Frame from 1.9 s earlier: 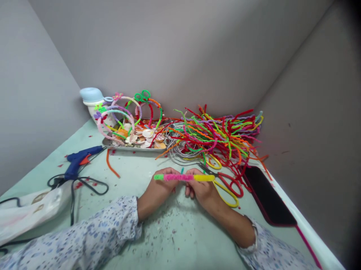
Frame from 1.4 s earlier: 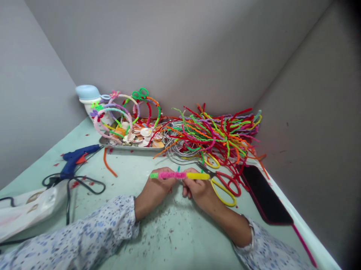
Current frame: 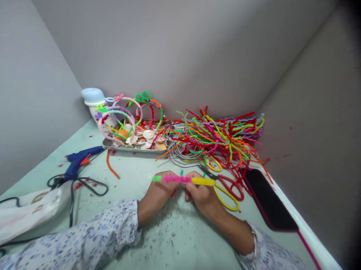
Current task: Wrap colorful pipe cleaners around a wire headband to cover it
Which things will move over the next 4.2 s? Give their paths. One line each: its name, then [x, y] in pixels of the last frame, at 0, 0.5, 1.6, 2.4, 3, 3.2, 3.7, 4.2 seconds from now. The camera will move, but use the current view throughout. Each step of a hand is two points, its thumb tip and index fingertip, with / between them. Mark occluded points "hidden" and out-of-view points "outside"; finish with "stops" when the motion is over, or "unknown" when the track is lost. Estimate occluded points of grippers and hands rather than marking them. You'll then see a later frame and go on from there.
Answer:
headband wrapped in multicolored pipe cleaners: [190, 180] [188, 179] [197, 174] [196, 176] [196, 174] stops
left hand: [182, 180]/[179, 186] [180, 180]/[174, 192] [183, 179]/[181, 178] [179, 177]/[181, 180] stops
right hand: [186, 184]/[186, 185] [186, 184]/[184, 188] [189, 178]/[188, 193] [189, 181]/[188, 198] stops

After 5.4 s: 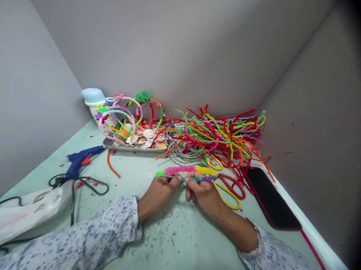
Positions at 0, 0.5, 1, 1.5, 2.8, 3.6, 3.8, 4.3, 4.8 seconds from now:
headband wrapped in multicolored pipe cleaners: [192, 170] [193, 173] [192, 165] [192, 169] [195, 170] [195, 161] [194, 162] [192, 173] [192, 171]
left hand: [180, 177]/[179, 189] [181, 176]/[184, 181] [181, 179]/[177, 187] [182, 179]/[180, 189] [184, 183]/[189, 193] [190, 182]/[186, 186] [188, 182]/[185, 187] [187, 182]/[183, 188] [184, 178]/[178, 190]
right hand: [188, 178]/[188, 197] [187, 179]/[188, 199] [187, 182]/[187, 186] [188, 182]/[186, 186] [189, 178]/[188, 196] [188, 179]/[187, 184] [188, 180]/[188, 184] [188, 183]/[187, 190] [186, 180]/[187, 195]

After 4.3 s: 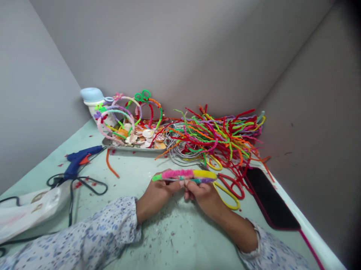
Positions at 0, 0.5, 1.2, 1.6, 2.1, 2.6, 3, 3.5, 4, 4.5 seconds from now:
headband wrapped in multicolored pipe cleaners: [191, 173] [191, 171] [173, 186] [178, 176] [195, 164] [193, 170] [188, 165] [188, 162] stops
left hand: [186, 182]/[182, 188] [182, 178]/[176, 190] [178, 178]/[174, 187] [178, 179]/[172, 189] [185, 177]/[183, 177] [183, 176]/[184, 181] [183, 176]/[185, 182] [182, 175]/[183, 186] [182, 175]/[179, 191] [181, 176]/[176, 193]

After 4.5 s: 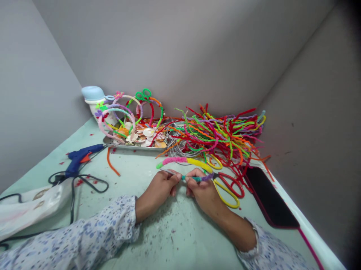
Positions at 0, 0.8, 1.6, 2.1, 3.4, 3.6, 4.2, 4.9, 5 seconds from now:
headband wrapped in multicolored pipe cleaners: [187, 160] [187, 159] [186, 158] [187, 165] [192, 165] [192, 165] [197, 160] [189, 172] [186, 174]
left hand: [182, 174]/[176, 191] [181, 174]/[178, 189] [183, 174]/[178, 188] [182, 176]/[179, 187] [182, 180]/[183, 182] [182, 180]/[184, 182] [185, 180]/[182, 180] [180, 177]/[173, 190] [178, 178]/[171, 191]
right hand: [187, 178]/[187, 183] [186, 178]/[186, 182] [185, 178]/[186, 183] [187, 178]/[186, 183] [187, 179]/[187, 183] [188, 179]/[187, 183] [189, 179]/[188, 184] [187, 180]/[188, 193] [187, 182]/[188, 195]

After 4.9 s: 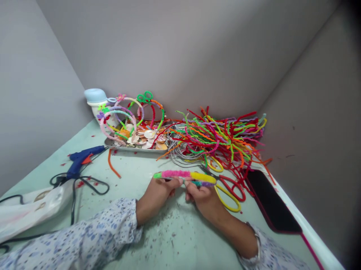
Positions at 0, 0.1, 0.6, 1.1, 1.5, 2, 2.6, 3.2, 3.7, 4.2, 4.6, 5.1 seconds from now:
headband wrapped in multicolored pipe cleaners: [190, 175] [187, 177] [191, 168] [190, 167] [183, 176] [192, 166] [192, 167] [190, 165] [193, 163] [184, 185] [189, 162] [187, 151]
left hand: [181, 180]/[173, 193] [179, 180]/[171, 194] [183, 179]/[181, 188] [181, 182]/[181, 186] [180, 184]/[174, 193] [183, 182]/[183, 187] [184, 183]/[180, 190] [183, 183]/[178, 191] [186, 178]/[184, 186] [180, 178]/[178, 187] [182, 176]/[177, 187] [186, 178]/[182, 186]
right hand: [187, 183]/[188, 196] [188, 184]/[188, 198] [189, 181]/[188, 188] [189, 182]/[187, 187] [187, 183]/[188, 190] [190, 182]/[188, 186] [189, 181]/[188, 187] [189, 183]/[187, 187] [190, 182]/[188, 185] [186, 179]/[185, 182] [188, 175]/[189, 179] [189, 173]/[188, 177]

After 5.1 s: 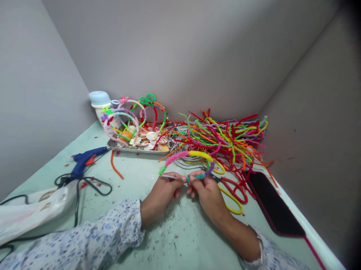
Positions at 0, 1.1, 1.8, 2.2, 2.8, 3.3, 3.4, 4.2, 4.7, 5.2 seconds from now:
headband wrapped in multicolored pipe cleaners: [190, 153] [188, 157] [178, 150] [182, 144] [185, 141] [185, 142] [185, 143] [185, 142] [183, 143] [168, 154]
left hand: [189, 180]/[185, 188] [188, 186]/[187, 193] [188, 182]/[186, 190] [189, 176]/[192, 184] [167, 159]/[174, 165] [171, 162]/[173, 169] [172, 162]/[173, 168] [171, 162]/[174, 168] [172, 162]/[170, 161] [183, 171]/[182, 172]
right hand: [191, 175]/[190, 178] [191, 175]/[193, 184] [189, 175]/[190, 183] [195, 171]/[199, 182] [201, 166]/[204, 177] [199, 168]/[199, 176] [199, 168]/[200, 178] [199, 169]/[199, 178] [197, 170]/[197, 178] [192, 177]/[191, 187]

